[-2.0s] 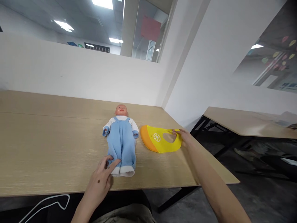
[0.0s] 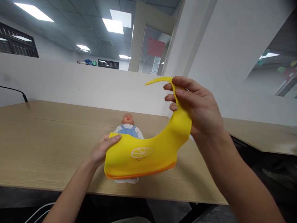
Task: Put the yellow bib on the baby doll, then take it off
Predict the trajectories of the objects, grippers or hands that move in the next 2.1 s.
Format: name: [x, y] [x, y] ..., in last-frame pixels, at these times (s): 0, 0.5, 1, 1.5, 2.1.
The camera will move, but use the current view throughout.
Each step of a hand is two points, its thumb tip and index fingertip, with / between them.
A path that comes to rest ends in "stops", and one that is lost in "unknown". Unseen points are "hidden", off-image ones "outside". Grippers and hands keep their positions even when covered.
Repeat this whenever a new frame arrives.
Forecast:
yellow bib with orange pocket: [146, 154] [132, 132] [125, 133] [127, 133] [127, 137]
left hand: [122, 136]/[125, 142] [123, 117]/[124, 116] [120, 121]/[119, 123] [122, 122]/[121, 122] [122, 122]/[123, 122]
right hand: [173, 91]/[173, 81] [150, 100]/[149, 93] [139, 115]/[137, 111] [136, 121]/[135, 116] [133, 122]/[132, 121]

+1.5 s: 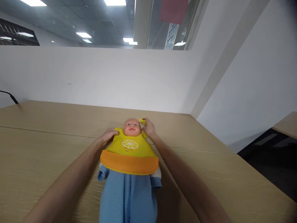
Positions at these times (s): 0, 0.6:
right hand: [144, 128]/[142, 119] [139, 128]/[137, 125]

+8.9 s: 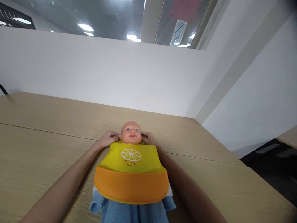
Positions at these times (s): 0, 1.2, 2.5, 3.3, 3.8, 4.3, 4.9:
yellow bib with orange pocket: [131, 167] [131, 163] [137, 161] [138, 166] [139, 171] [139, 166] [141, 176]
baby doll in blue overalls: [132, 204] [134, 200] [135, 201] [139, 212] [140, 222] stops
left hand: [120, 139]/[119, 143] [110, 158]/[112, 156] unknown
right hand: [139, 139]/[136, 139] [151, 155]/[146, 153] [162, 154]/[158, 158] [163, 156]/[157, 155] [163, 173]/[162, 158] [161, 167]/[161, 152] [186, 222]/[178, 208]

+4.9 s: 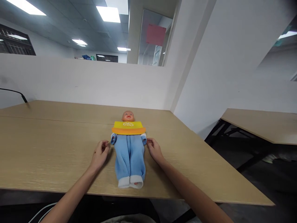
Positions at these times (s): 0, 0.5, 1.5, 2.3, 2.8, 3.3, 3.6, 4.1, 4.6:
left hand: [109, 146]/[109, 144] [126, 187]/[134, 178] [136, 182]/[141, 181] [118, 184]/[119, 176] [119, 181]/[119, 178] [118, 183]/[118, 181] [116, 184]/[111, 193] [104, 136]/[103, 137] [114, 120]/[117, 122]
right hand: [147, 142]/[145, 140] [146, 144]/[145, 142] [148, 146]/[145, 144] [147, 145]/[145, 144] [148, 146]/[145, 144] [148, 146]/[145, 144] [147, 145]/[145, 143] [147, 134]/[146, 134] [140, 122]/[139, 124]

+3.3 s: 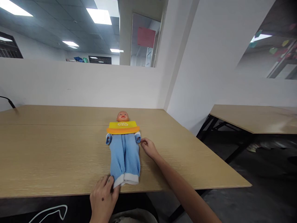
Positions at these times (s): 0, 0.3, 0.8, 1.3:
left hand: [114, 181]/[114, 179] [112, 182]/[107, 191] [100, 137]/[99, 138] [109, 121]/[112, 123]
right hand: [143, 144]/[140, 142] [142, 143]/[140, 142] [142, 133]/[141, 133] [135, 121]/[134, 124]

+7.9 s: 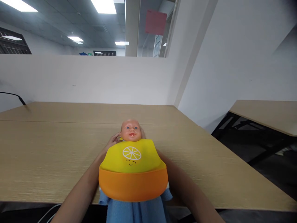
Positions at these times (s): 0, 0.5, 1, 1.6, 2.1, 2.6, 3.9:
yellow bib with orange pocket: [133, 165] [133, 163] [134, 162] [133, 161] [132, 160] [147, 147] [169, 145]
baby doll in blue overalls: [134, 204] [134, 200] [135, 196] [135, 196] [135, 196] hidden [133, 181]
left hand: [124, 141]/[124, 131] [126, 141]/[125, 131] [125, 142]/[125, 133] [120, 134]/[120, 132] [118, 135]/[119, 131] unknown

